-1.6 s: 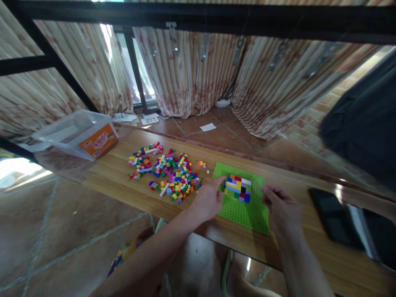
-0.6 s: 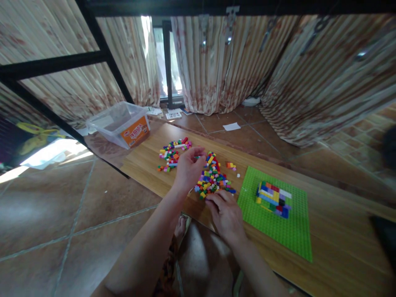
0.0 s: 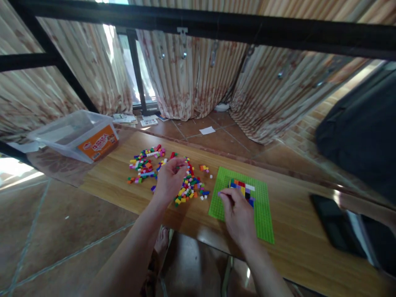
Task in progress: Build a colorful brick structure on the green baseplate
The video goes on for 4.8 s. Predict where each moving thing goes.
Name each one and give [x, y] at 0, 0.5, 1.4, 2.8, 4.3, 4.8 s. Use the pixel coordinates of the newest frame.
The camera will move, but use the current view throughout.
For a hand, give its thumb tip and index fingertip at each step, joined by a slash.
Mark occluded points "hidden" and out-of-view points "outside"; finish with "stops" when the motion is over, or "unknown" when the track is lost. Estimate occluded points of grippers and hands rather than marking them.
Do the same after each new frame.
small light purple brick: [219, 193] [253, 199] [252, 195] [251, 199] stops
left hand: [188, 167]/[188, 162] [218, 190]/[224, 186] [225, 204]/[235, 193] [183, 169]/[188, 164] [176, 169]/[181, 167] [175, 169]/[181, 165]
right hand: [222, 195]/[220, 195] [256, 200]/[254, 202] [249, 196]/[251, 197] [206, 200]/[200, 197] [189, 196]/[185, 192] [179, 210]/[172, 202]

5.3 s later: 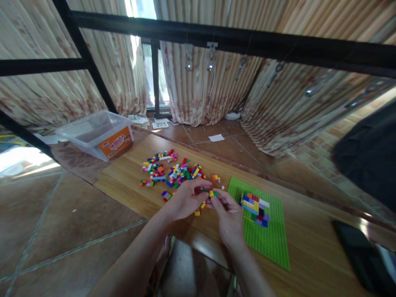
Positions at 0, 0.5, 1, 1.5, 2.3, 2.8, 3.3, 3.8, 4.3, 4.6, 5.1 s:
small yellow brick: [212, 194] [214, 192] [213, 191] [211, 190] [214, 202] [230, 204] [262, 213] stops
left hand: [208, 194]/[215, 189] [212, 195]/[220, 194] [214, 195]/[217, 196] [216, 192]/[216, 197] [219, 202]/[212, 209] [212, 192]/[211, 196] [249, 220]/[253, 212] [256, 233]/[257, 215] [256, 233]/[257, 216] [258, 234]/[259, 213] [253, 230]/[258, 212]
right hand: [212, 198]/[212, 191] [220, 196]/[216, 192] [218, 198]/[215, 195] [217, 200]/[215, 199] [215, 206]/[209, 197] [235, 209]/[230, 205] [265, 218]/[260, 213] [267, 218]/[260, 213] stops

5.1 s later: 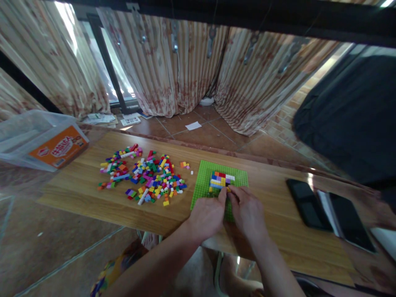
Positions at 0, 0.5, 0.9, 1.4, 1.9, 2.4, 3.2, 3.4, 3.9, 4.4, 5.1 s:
small yellow brick: [228, 189] [227, 188] [225, 187] [226, 189] [219, 198] stops
left hand: [220, 207]/[224, 189] [218, 205]/[223, 187] [218, 203]/[220, 185] [216, 200]/[217, 184] [211, 195]/[212, 187] [209, 195]/[209, 183] [209, 197]/[209, 187] stops
right hand: [232, 191]/[227, 188] [229, 190]/[225, 188] [227, 188]/[224, 187] [226, 190]/[225, 190] [232, 188]/[231, 191] [225, 183]/[227, 190] [225, 188]/[226, 184] [226, 187]/[226, 184] [226, 186]/[225, 184] [225, 194]/[222, 185] [221, 201]/[219, 198]

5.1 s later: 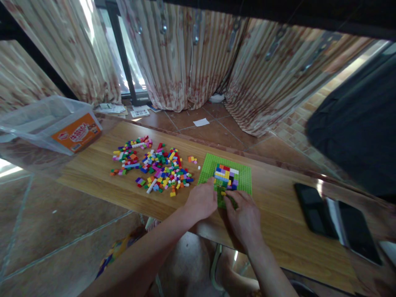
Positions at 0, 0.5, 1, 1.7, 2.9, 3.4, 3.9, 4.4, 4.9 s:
small yellow brick: [223, 193] [227, 188] [231, 183] hidden hidden hidden [231, 183] hidden hidden
right hand: [227, 197]/[224, 194] [226, 194]/[222, 195] [236, 182]/[234, 184] [232, 184]/[230, 184] [234, 186]/[232, 190] [233, 186]/[230, 188] [237, 185]/[234, 183] [233, 180]/[237, 174] [232, 179]/[236, 174]

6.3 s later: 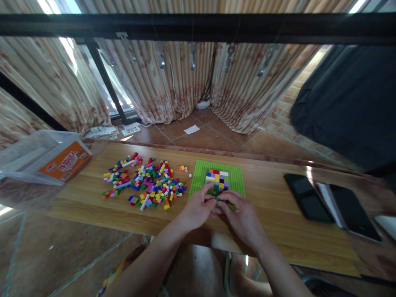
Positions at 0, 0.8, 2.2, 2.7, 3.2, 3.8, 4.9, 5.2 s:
left hand: [216, 200]/[216, 185] [204, 194]/[205, 181] [177, 181]/[180, 171] [157, 178]/[161, 170] [163, 185]/[170, 179] [174, 185]/[179, 186] [161, 186]/[166, 186] [168, 192]/[172, 188]
right hand: [221, 200]/[217, 201] [228, 188]/[227, 187] [222, 185]/[219, 184] [185, 193]/[184, 189] [185, 194]/[185, 194] [188, 191]/[186, 189] [187, 195]/[185, 195] [184, 195]/[184, 193]

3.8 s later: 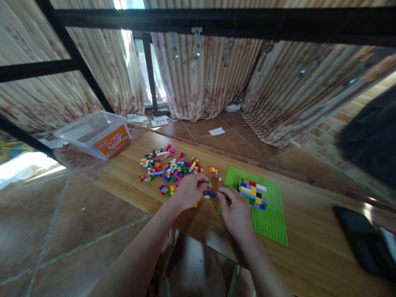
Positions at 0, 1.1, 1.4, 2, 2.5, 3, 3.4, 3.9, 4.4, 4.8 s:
dark green brick: hidden hidden hidden hidden [205, 172] [226, 209] [248, 196] [246, 195] [244, 195] [243, 197]
left hand: [205, 184]/[210, 186] [193, 182]/[197, 182] [198, 189]/[201, 186] [182, 173]/[187, 170] [206, 171]/[205, 176] [230, 202]/[226, 208] [238, 197]/[241, 196] [236, 192]/[242, 194] [240, 192]/[240, 202] [239, 193]/[240, 203]
right hand: [221, 194]/[216, 191] [216, 198]/[213, 197] [214, 196]/[212, 194] [215, 196]/[212, 195] [223, 192]/[218, 190] [229, 214]/[223, 205] [253, 202]/[249, 195] [254, 200]/[253, 193] [250, 199]/[245, 197] [249, 201]/[244, 198]

